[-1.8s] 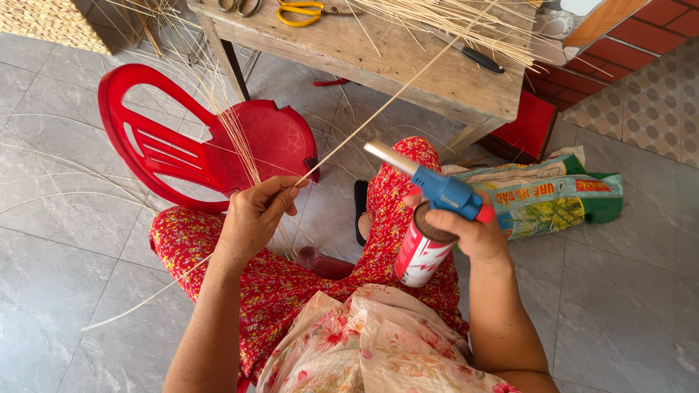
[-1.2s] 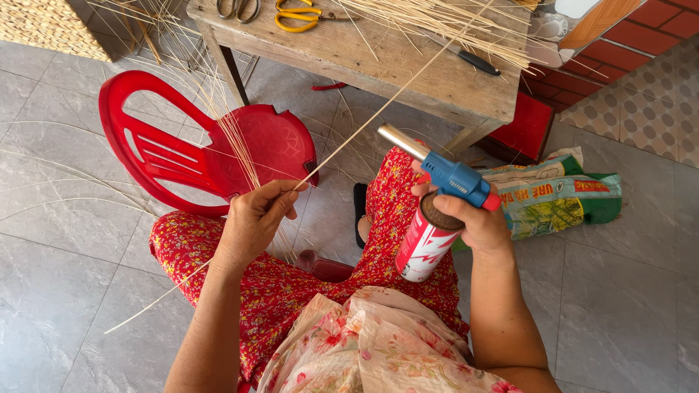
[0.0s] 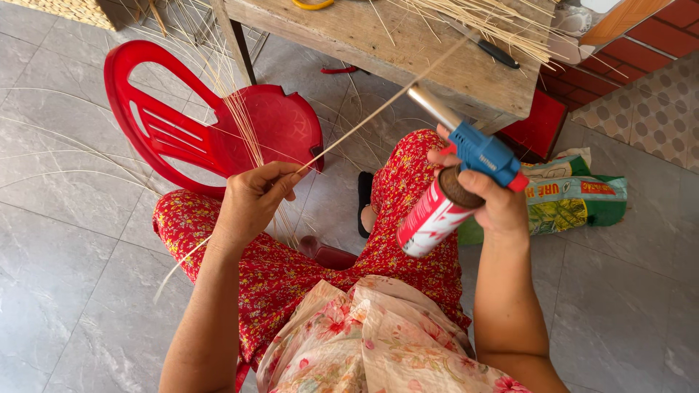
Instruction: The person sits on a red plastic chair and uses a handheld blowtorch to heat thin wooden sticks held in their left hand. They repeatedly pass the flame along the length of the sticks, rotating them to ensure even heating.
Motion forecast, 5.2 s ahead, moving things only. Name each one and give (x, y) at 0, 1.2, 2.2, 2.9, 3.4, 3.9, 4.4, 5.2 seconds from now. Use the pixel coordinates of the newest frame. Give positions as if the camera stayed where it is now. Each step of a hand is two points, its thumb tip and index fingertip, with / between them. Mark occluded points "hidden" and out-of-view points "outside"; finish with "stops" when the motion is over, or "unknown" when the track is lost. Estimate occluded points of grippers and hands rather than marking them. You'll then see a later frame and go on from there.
blue blowtorch with red and white gas canister: (459, 189) (416, 193) (438, 207) (466, 185) (421, 192) (452, 202) (445, 216) (423, 190)
long thin wooden stick: (319, 156) (371, 173) (335, 145) (342, 151) (380, 167) (378, 142) (364, 139) (373, 156)
left hand: (298, 176)/(304, 168) (350, 195)/(360, 181) (307, 173)/(309, 169) (311, 177)/(316, 173) (354, 188)/(365, 173) (325, 180)/(331, 174) (324, 173)/(329, 166) (337, 185)/(345, 176)
right hand: (465, 176)/(456, 135) (417, 184)/(407, 151) (434, 189)/(425, 166) (475, 160)/(472, 140) (419, 179)/(414, 143) (454, 187)/(445, 153) (443, 199)/(435, 170) (423, 174)/(412, 142)

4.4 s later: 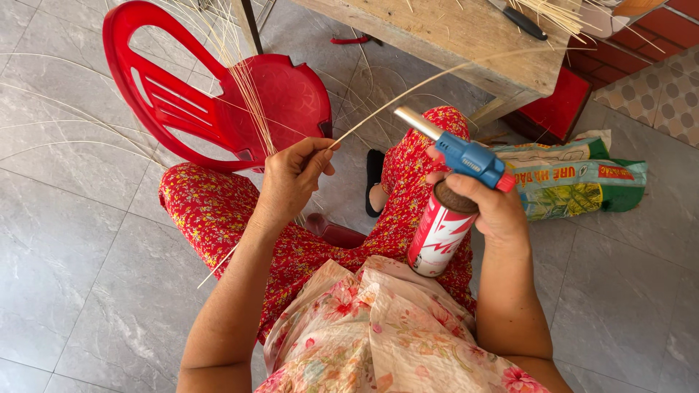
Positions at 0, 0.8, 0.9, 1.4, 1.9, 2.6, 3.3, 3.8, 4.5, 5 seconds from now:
blue blowtorch with red and white gas canister: (454, 198) (432, 170) (428, 166) (481, 114) (436, 186) (431, 190) (422, 150) (409, 185) (442, 155) (492, 140)
long thin wooden stick: (371, 116) (381, 134) (386, 131) (375, 109) (356, 94) (354, 96) (343, 104) (329, 103) (358, 135) (366, 126)
left hand: (329, 151)/(335, 144) (343, 163)/(351, 155) (346, 166)/(354, 156) (309, 152)/(316, 147) (295, 141)/(301, 138) (303, 143)/(309, 136) (299, 145)/(310, 140) (295, 136)/(301, 135) (270, 169)/(279, 161) (72, 200)/(84, 188)
right hand: (454, 180)/(445, 149) (433, 153)/(423, 120) (427, 148)/(419, 114) (494, 87)/(491, 54) (434, 172)/(421, 139) (431, 175)/(421, 144) (422, 133)/(417, 96) (408, 175)/(397, 141) (447, 134)/(445, 108) (507, 117)/(508, 91)

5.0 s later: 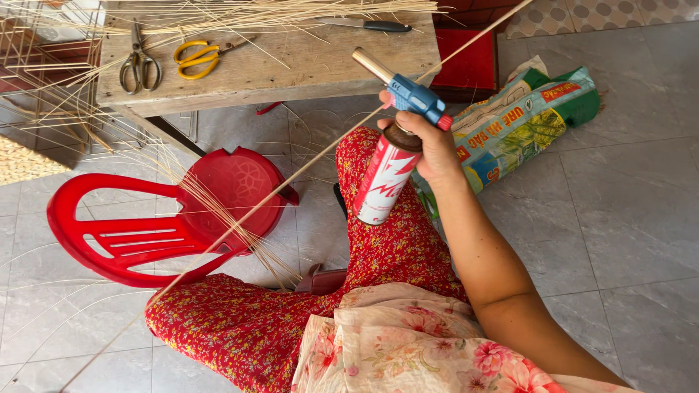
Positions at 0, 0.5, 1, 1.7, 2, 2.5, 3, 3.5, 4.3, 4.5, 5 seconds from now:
blue blowtorch with red and white gas canister: (402, 139) (345, 190) (375, 163) (361, 187) (368, 184) (405, 143) (352, 148) (332, 155) (323, 156) (318, 150) (318, 151)
long thin wooden stick: (289, 180) (277, 208) (268, 238) (285, 217) (265, 247) (221, 260) (45, 388) (110, 325) hidden hidden hidden
left hand: (89, 353)/(97, 337) (195, 277)/(181, 243) (254, 259)/(266, 252) (290, 215)/(297, 207) (285, 230)/(295, 223) (187, 301)/(193, 289) (53, 390)/(48, 376) (104, 340)/(83, 345) (255, 213)/(250, 209) (250, 214)/(240, 214) (231, 193)/(233, 197)
right hand: (401, 115)/(394, 92) (337, 180)/(321, 151) (371, 148)/(362, 117) (354, 179)/(345, 157) (363, 173)/(354, 150) (410, 119)/(399, 93) (353, 132)/(342, 107) (324, 136)/(317, 116) (318, 141)/(315, 121) (314, 139)/(312, 122) (314, 140)/(308, 121)

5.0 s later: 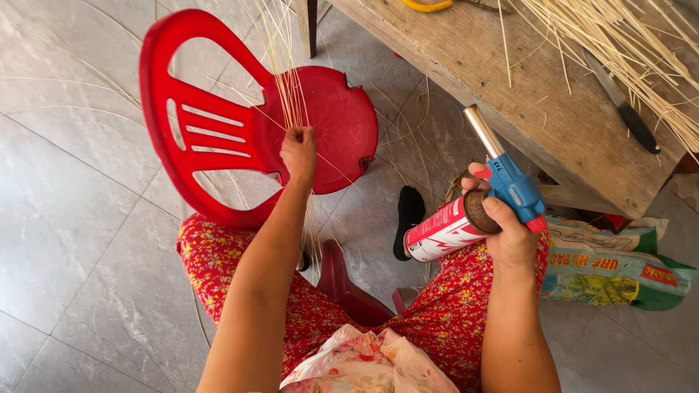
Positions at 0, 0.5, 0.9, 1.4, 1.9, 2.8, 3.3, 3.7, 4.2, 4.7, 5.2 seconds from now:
blue blowtorch with red and white gas canister: (478, 212) (506, 248) (511, 258) (518, 317) (494, 322) (579, 362) (577, 353) (634, 325) (637, 322) (657, 305) (650, 319)
long thin wooden stick: (297, 122) (292, 197) outside (382, 281) (362, 305) (347, 258) (344, 257) stops
left hand: (309, 127)/(306, 131) (285, 222)/(300, 200) unknown
right hand: (489, 202)/(491, 167) (521, 238)/(528, 200) (524, 249)/(532, 215) (546, 322)/(532, 248) (502, 322)/(498, 272) (606, 370)/(610, 305) (603, 354)/(606, 302) (675, 327)/(685, 281) (679, 322)/(690, 280) outside (697, 318)/outside

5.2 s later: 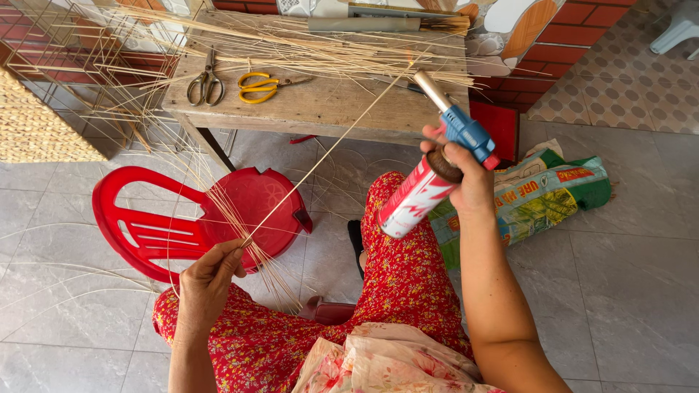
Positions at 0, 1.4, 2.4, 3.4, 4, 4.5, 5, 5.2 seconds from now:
blue blowtorch with red and white gas canister: (442, 166) (408, 198) (385, 222) (367, 201) (386, 226) (382, 221) (381, 221) (389, 214)
long thin wooden stick: (251, 236) (252, 233) (252, 230) (290, 240) (257, 229) stops
left hand: (239, 252)/(244, 240) (243, 246)/(248, 237) (246, 240)/(252, 232) (283, 250)/(288, 239) (252, 240)/(254, 232) stops
right hand: (449, 147)/(443, 125) (410, 183)/(400, 157) (384, 211)/(366, 193) (365, 188)/(351, 162) (382, 212)/(369, 188) (378, 210)/(366, 185) (379, 206)/(367, 185) (387, 198)/(378, 179)

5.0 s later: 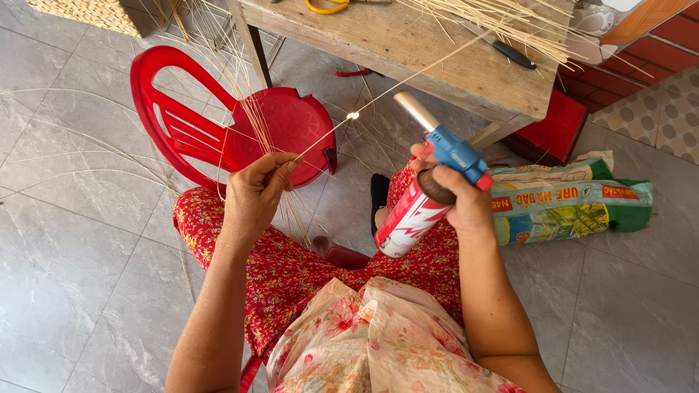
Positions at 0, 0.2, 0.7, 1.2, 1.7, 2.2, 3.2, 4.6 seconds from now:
blue blowtorch with red and white gas canister: (435, 188) (446, 182) (452, 172) (376, 206) (433, 159) (422, 206) (436, 189) (439, 202)
long thin wooden stick: (301, 155) (301, 156) (301, 154) (341, 171) (312, 163) (306, 159) (313, 159) (317, 154)
left hand: (292, 165)/(296, 159) (292, 165)/(296, 159) (292, 164)/(296, 158) (337, 180)/(337, 178) (308, 175)/(315, 167) (302, 169)/(309, 163) (312, 170)/(318, 166) (311, 163)/(315, 158)
right hand: (439, 171)/(430, 145) (451, 165)/(445, 141) (458, 153)/(454, 127) (373, 199)/(361, 173) (441, 142)/(431, 105) (421, 194)/(408, 163) (440, 173)/(432, 143) (440, 193)/(428, 158)

